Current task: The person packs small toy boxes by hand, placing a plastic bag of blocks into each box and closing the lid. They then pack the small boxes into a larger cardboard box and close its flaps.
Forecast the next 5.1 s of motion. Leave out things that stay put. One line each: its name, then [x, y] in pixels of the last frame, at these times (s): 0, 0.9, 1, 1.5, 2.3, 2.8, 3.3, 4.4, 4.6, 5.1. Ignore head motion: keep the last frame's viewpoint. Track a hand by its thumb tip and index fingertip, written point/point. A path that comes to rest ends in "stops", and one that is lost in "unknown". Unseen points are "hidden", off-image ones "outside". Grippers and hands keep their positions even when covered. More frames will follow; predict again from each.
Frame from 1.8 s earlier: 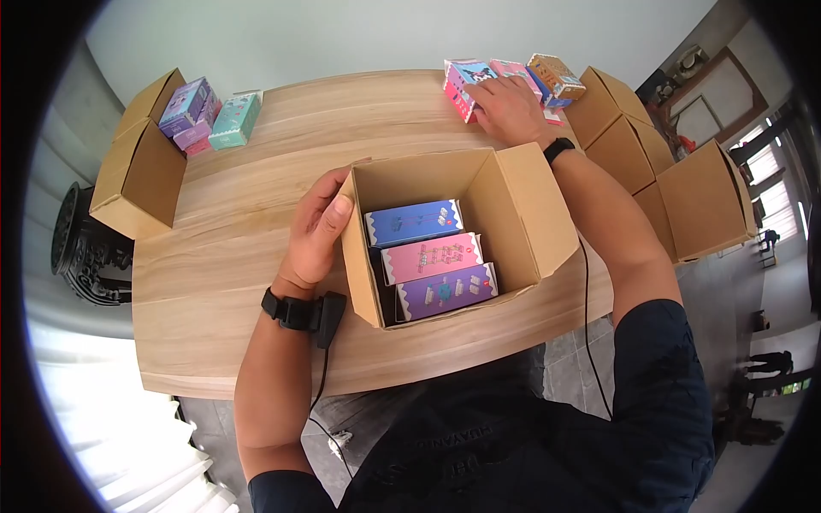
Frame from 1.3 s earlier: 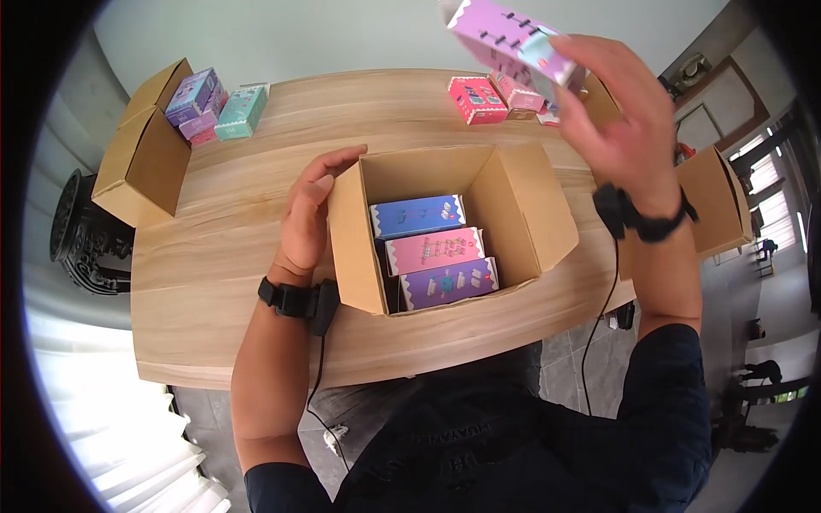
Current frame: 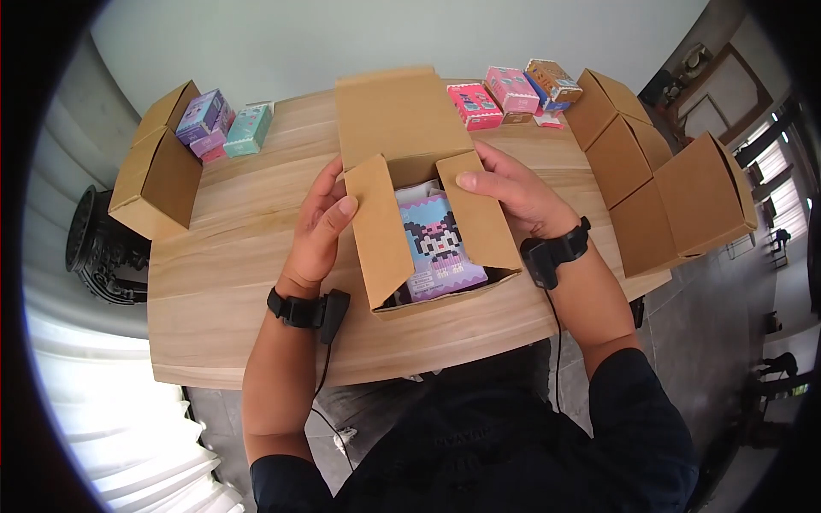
brown cardboard carton: [427, 224] [429, 229] [427, 229] [422, 221] [429, 231] [421, 233] [426, 204] [545, 79] [627, 84] [667, 129]
left hand: [349, 199]/[354, 154] [332, 182]/[366, 192] [332, 180]/[367, 192] [333, 181]/[356, 202] [326, 184]/[366, 176] [317, 190]/[361, 183] [325, 173]/[362, 163] [484, 2]/[495, 26] [592, 10]/[571, 37] [670, 59]/[657, 77]
right hand: [464, 171]/[437, 146] [491, 288]/[456, 219] [484, 283]/[453, 218] [472, 287]/[443, 235] [479, 301]/[449, 256] [478, 292]/[450, 223] [490, 248]/[492, 152] [572, 141]/[525, 137] [526, 149]/[487, 158] [481, 170]/[469, 170]

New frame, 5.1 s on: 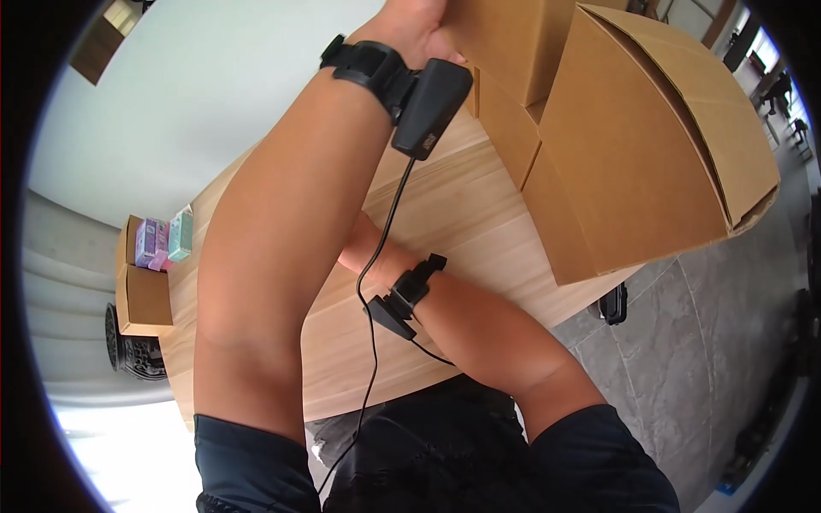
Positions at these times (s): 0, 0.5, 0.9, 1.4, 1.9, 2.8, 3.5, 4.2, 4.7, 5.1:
brown cardboard carton: [511, 45] [534, 50] [523, 67] [541, 22] stops
brown cardboard carton: [145, 300] [145, 300] [145, 300] [145, 300] [145, 300] [145, 299] [232, 268] [284, 267] [296, 277] [293, 280]
left hand: outside outside outside [291, 95]/[288, 95] [169, 246]/[166, 241] [123, 318]/[127, 317] [188, 304]/[189, 285] [202, 296]/[202, 236] [200, 278]/[208, 243] [187, 269]/[201, 249]
right hand: [304, 226]/[302, 226] [305, 237]/[302, 229] [296, 224]/[297, 228] [298, 215]/[308, 237] [299, 223]/[301, 231] [302, 231]/[305, 234] [297, 231]/[298, 220] [290, 236]/[278, 191] [267, 258]/[274, 210] [259, 260]/[266, 212]

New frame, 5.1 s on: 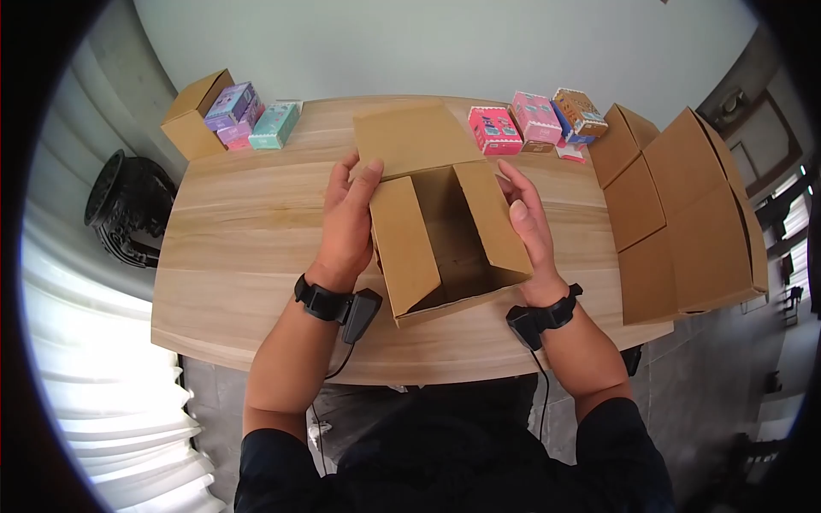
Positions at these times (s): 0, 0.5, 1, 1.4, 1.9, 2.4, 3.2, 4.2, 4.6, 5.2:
brown cardboard carton: [446, 237] [446, 231] [450, 218] [431, 207] [434, 204] [421, 196] [409, 191] [413, 199] [414, 203] [428, 200]
hot pink Hello Kitty toy box: [494, 130] [494, 130] [494, 130] [494, 130] [494, 130] [494, 130] [494, 130] [519, 174] [543, 161] [545, 115]
left hand: [368, 155]/[386, 149] [367, 157]/[373, 145] [355, 165]/[372, 142] [377, 190]/[364, 124] [405, 229]/[411, 147] [324, 166]/[334, 172] [349, 170]/[346, 129] [354, 175]/[353, 128] stops
right hand: [518, 203]/[500, 166] [508, 245]/[524, 180] [549, 207]/[535, 182] [519, 219]/[510, 203] [517, 213]/[506, 201] [518, 205]/[501, 185] [513, 167]/[512, 152] [527, 187]/[531, 168] [581, 159]/[559, 152] [590, 121]/[566, 105]

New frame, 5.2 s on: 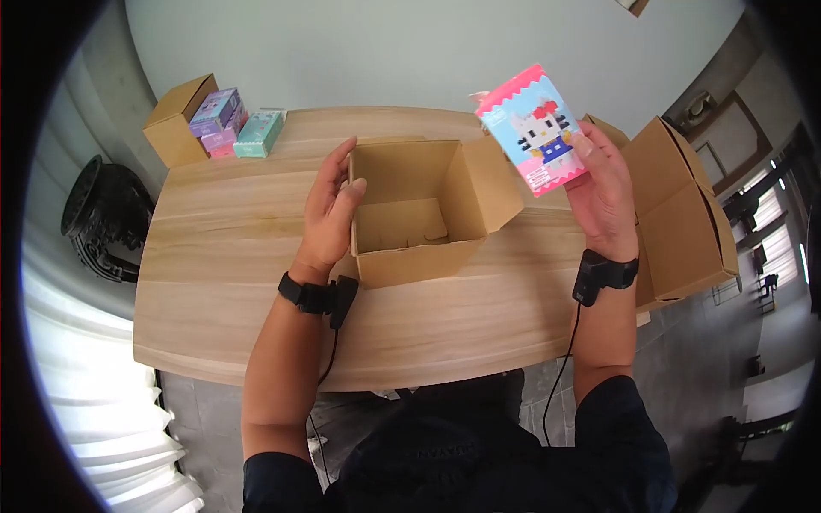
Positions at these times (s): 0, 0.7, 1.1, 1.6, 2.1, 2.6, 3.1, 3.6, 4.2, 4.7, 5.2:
brown cardboard carton: [421, 208] [413, 224] [417, 215] [424, 208] [424, 210] [421, 211] [422, 210] [421, 209] [421, 209] [419, 213] [413, 233]
hot pink Hello Kitty toy box: [534, 130] [408, 223] [383, 248] [407, 245] stops
light pink toy box: [514, 129] [514, 129] [514, 129] [509, 122] [504, 131] [520, 196] [512, 194] [516, 193] [527, 200] [563, 166] [403, 201]
right hand: [579, 137]/[557, 121] [433, 231]/[422, 210] [408, 241]/[412, 239] [510, 134]/[529, 117] [525, 135]/[523, 133] [555, 183]/[543, 192] [542, 208]/[545, 185] [533, 206]/[552, 163] [545, 214]/[544, 186] [575, 184]/[582, 150] [442, 201]/[425, 179]

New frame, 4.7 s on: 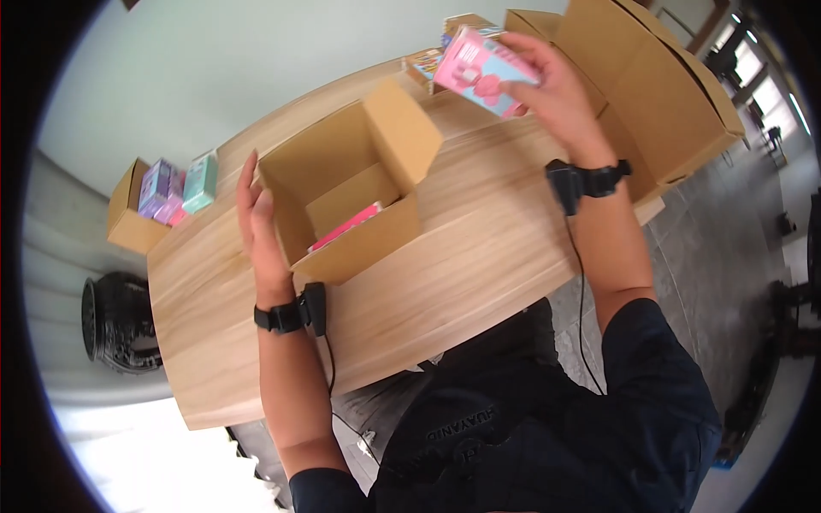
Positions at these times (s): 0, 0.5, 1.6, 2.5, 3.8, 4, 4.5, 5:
brown cardboard carton: [343, 192] [344, 216] [344, 191] [341, 187] [342, 206] [338, 207] [345, 195] [378, 205]
light pink toy box: [488, 72] [313, 193] [327, 223] stops
brown toy box: [423, 68] [423, 68] [423, 68] [455, 115] [304, 153] [312, 186] [345, 204] [345, 204]
left hand: [262, 189]/[255, 153] [251, 192]/[262, 154] [256, 189]/[262, 154] [255, 186]/[263, 155] [254, 190]/[261, 157] [254, 190]/[259, 156] [257, 190]/[262, 155] [276, 209]/[275, 173]
right hand: [503, 85]/[498, 46] [344, 175]/[321, 161] [417, 41]/[421, 37] [465, 120]/[474, 98] [347, 135]/[307, 118] [341, 172]/[321, 165] [334, 100]/[324, 88] [432, 109]/[426, 114]

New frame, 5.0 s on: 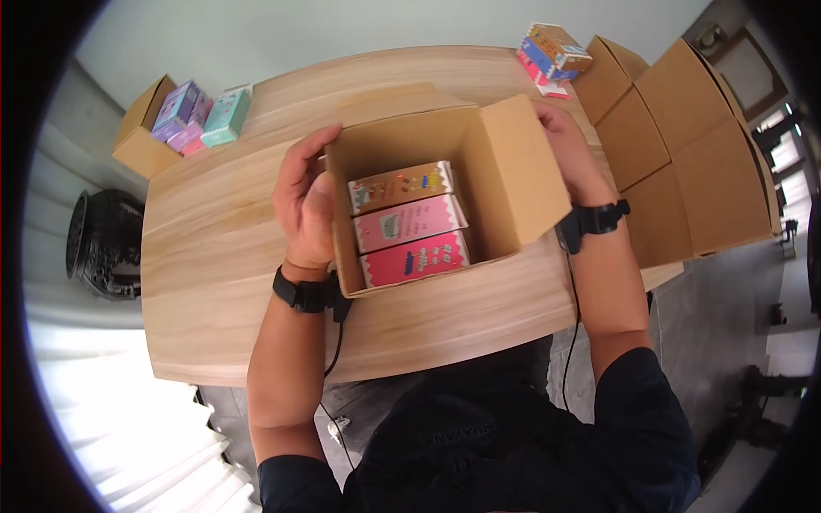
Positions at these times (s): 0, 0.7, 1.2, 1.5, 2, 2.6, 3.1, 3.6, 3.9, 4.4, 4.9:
brown toy box: [558, 46] [551, 42] [561, 34] [533, 43] [392, 214] [419, 200] [419, 200] hidden hidden hidden hidden
left hand: [325, 174]/[331, 130] [326, 171]/[333, 127] [326, 171]/[333, 130] [330, 169]/[335, 127] [333, 169]/[339, 130] [324, 182]/[334, 111] [360, 163]/[332, 99] [318, 152]/[350, 117] [318, 153]/[345, 119] [315, 157]/[343, 120] [310, 164]/[340, 115]
right hand: [514, 114]/[503, 116] [557, 65]/[564, 41] [569, 58]/[583, 36] [605, 106]/[590, 29] [415, 270]/[426, 230] [514, 124]/[495, 123] [495, 141]/[466, 113] [520, 142]/[484, 106] [514, 265]/[481, 167] [475, 271]/[458, 201] [476, 261]/[455, 212]

